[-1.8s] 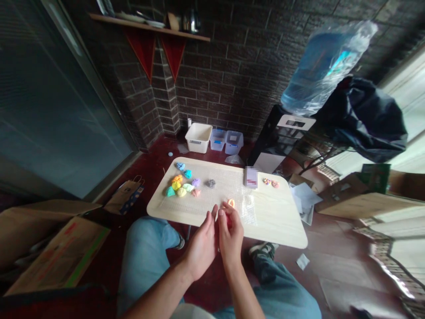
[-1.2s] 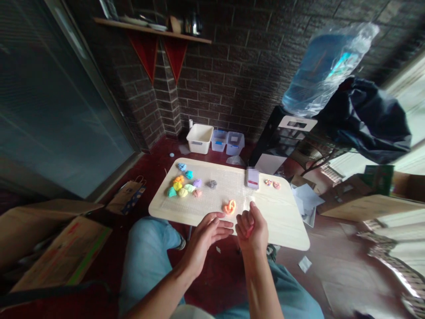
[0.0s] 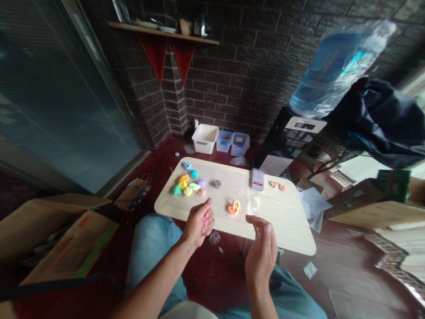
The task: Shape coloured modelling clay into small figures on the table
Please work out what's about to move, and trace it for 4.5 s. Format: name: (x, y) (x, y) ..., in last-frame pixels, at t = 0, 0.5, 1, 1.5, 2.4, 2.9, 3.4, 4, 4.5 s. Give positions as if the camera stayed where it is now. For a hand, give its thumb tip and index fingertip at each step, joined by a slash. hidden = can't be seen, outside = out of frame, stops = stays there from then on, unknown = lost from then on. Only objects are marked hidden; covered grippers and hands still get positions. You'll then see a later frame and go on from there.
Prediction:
pink clay lump: (203, 223) (225, 218) (205, 207) (192, 202) stops
purple clay, main piece: (202, 183) (202, 183) (202, 183) (202, 183) (201, 176) (201, 172) (197, 182) (225, 205) (239, 206)
left hand: (212, 197)/(206, 217) (227, 216)/(233, 211) (209, 204)/(208, 200) (197, 203)/(196, 198) unknown
right hand: (268, 226)/(252, 222) (227, 219)/(229, 205) (240, 219)/(232, 213) (239, 221)/(231, 223) (240, 222)/(232, 226) (237, 226)/(229, 229) (234, 230)/(227, 233) (245, 210)/(240, 203) (244, 192)/(242, 198)

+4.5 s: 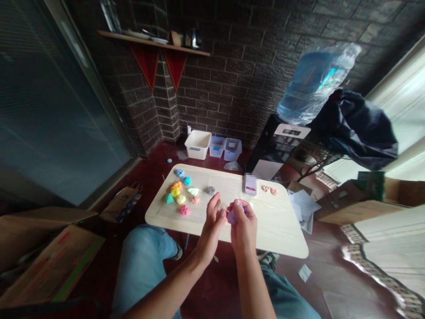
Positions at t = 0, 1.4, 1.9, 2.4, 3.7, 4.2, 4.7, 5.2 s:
purple clay, main piece: (232, 215) (220, 231) (211, 235) (234, 224) (220, 245) (205, 223) (200, 232) (217, 238)
left hand: (223, 209)/(219, 196) (224, 209)/(229, 218) (215, 206)/(215, 230) (220, 215)/(220, 198) (228, 222)/(231, 224) (205, 205)/(211, 207) (213, 210)/(211, 217) (211, 210)/(220, 207)
right hand: (237, 200)/(235, 206) (262, 223)/(250, 213) (246, 223)/(233, 215) (241, 213)/(233, 210) (223, 228)/(227, 208) (266, 233)/(251, 226) (238, 232)/(231, 231) (216, 240)/(216, 228)

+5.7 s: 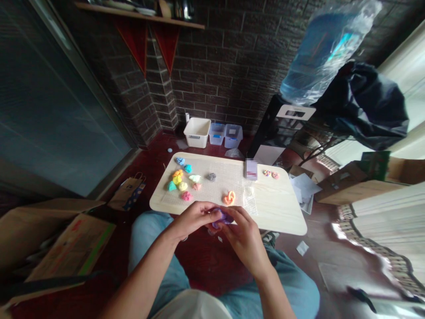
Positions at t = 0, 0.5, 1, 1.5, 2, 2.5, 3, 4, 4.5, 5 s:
purple clay, main piece: (222, 217) (219, 224) (222, 217) (223, 221) (222, 223) (239, 217) (242, 202) (209, 216) (228, 223) (231, 222)
small purple clay lump: hidden hidden hidden hidden hidden (213, 214) (208, 197) (203, 193) stops
left hand: (225, 214)/(229, 213) (223, 218)/(222, 222) (220, 225)/(222, 214) (216, 226)/(223, 219) (215, 224)/(219, 225) (214, 213)/(215, 213) (213, 197)/(210, 192) (207, 193)/(208, 213) (218, 198)/(235, 186) (229, 186)/(246, 171)
right hand: (221, 222)/(218, 210) (225, 224)/(218, 219) (226, 224)/(226, 207) (216, 226)/(218, 218) (224, 225)/(219, 228) (233, 212)/(232, 218) (243, 203)/(239, 198) (234, 211)/(230, 200) (247, 191)/(240, 171) (255, 202)/(252, 181)

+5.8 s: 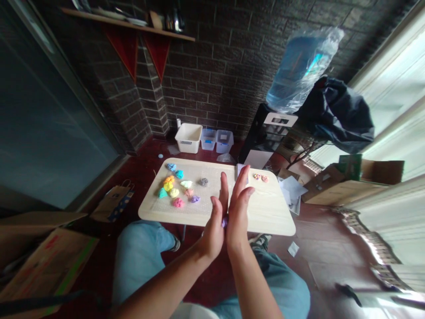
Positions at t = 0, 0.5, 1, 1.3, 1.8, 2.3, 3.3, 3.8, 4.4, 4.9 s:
purple clay, main piece: (224, 222) (223, 223) (221, 222) (225, 219) (217, 210) (197, 201) (201, 201) (203, 203) (221, 207) (226, 206)
left hand: (213, 193)/(228, 177) (211, 188)/(230, 175) (207, 188)/(228, 176) (217, 189)/(241, 181) (205, 190)/(214, 206) (184, 181)/(190, 194) (183, 185)/(192, 187) (182, 190)/(193, 192) (213, 199)/(220, 185) (206, 192)/(232, 186)
right hand: (248, 190)/(244, 169) (247, 196)/(244, 176) (239, 194)/(242, 176) (250, 194)/(249, 179) (256, 192)/(249, 181) (206, 213)/(207, 209) (215, 213)/(213, 203) (220, 209)/(218, 204) (241, 178)/(231, 162) (244, 181)/(234, 164)

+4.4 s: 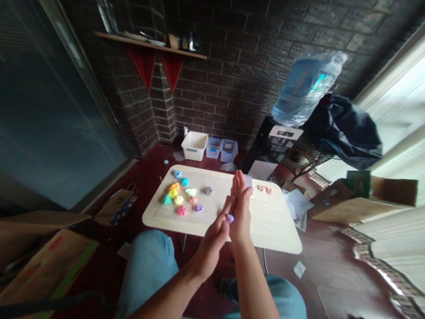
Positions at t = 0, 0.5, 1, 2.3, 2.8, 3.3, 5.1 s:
purple clay, main piece: (230, 219) (235, 218) (246, 231) (208, 233) (221, 239) (237, 235) hidden
left hand: (222, 210)/(229, 196) (215, 202)/(240, 199) (225, 217)/(237, 205) (199, 184)/(216, 173) (208, 197)/(229, 183) (240, 238)/(238, 205) (186, 204)/(211, 177)
right hand: (250, 191)/(240, 174) (253, 194)/(242, 176) (266, 196)/(251, 178) (220, 238)/(225, 203) (241, 219)/(236, 190) (271, 187)/(259, 170) (238, 238)/(231, 183)

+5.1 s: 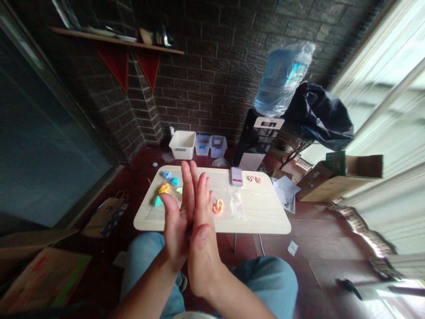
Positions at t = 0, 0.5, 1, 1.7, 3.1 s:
purple clay, main piece: hidden (206, 229) (200, 213) (195, 200) (207, 215)
left hand: (161, 196)/(187, 168) (169, 197)/(194, 171) (176, 189)/(199, 165) (178, 180)/(187, 174) (204, 195)/(218, 192)
right hand: (208, 217)/(205, 171) (224, 202)/(223, 163) (215, 193)/(217, 161) (228, 185)/(220, 181) (209, 201)/(212, 204)

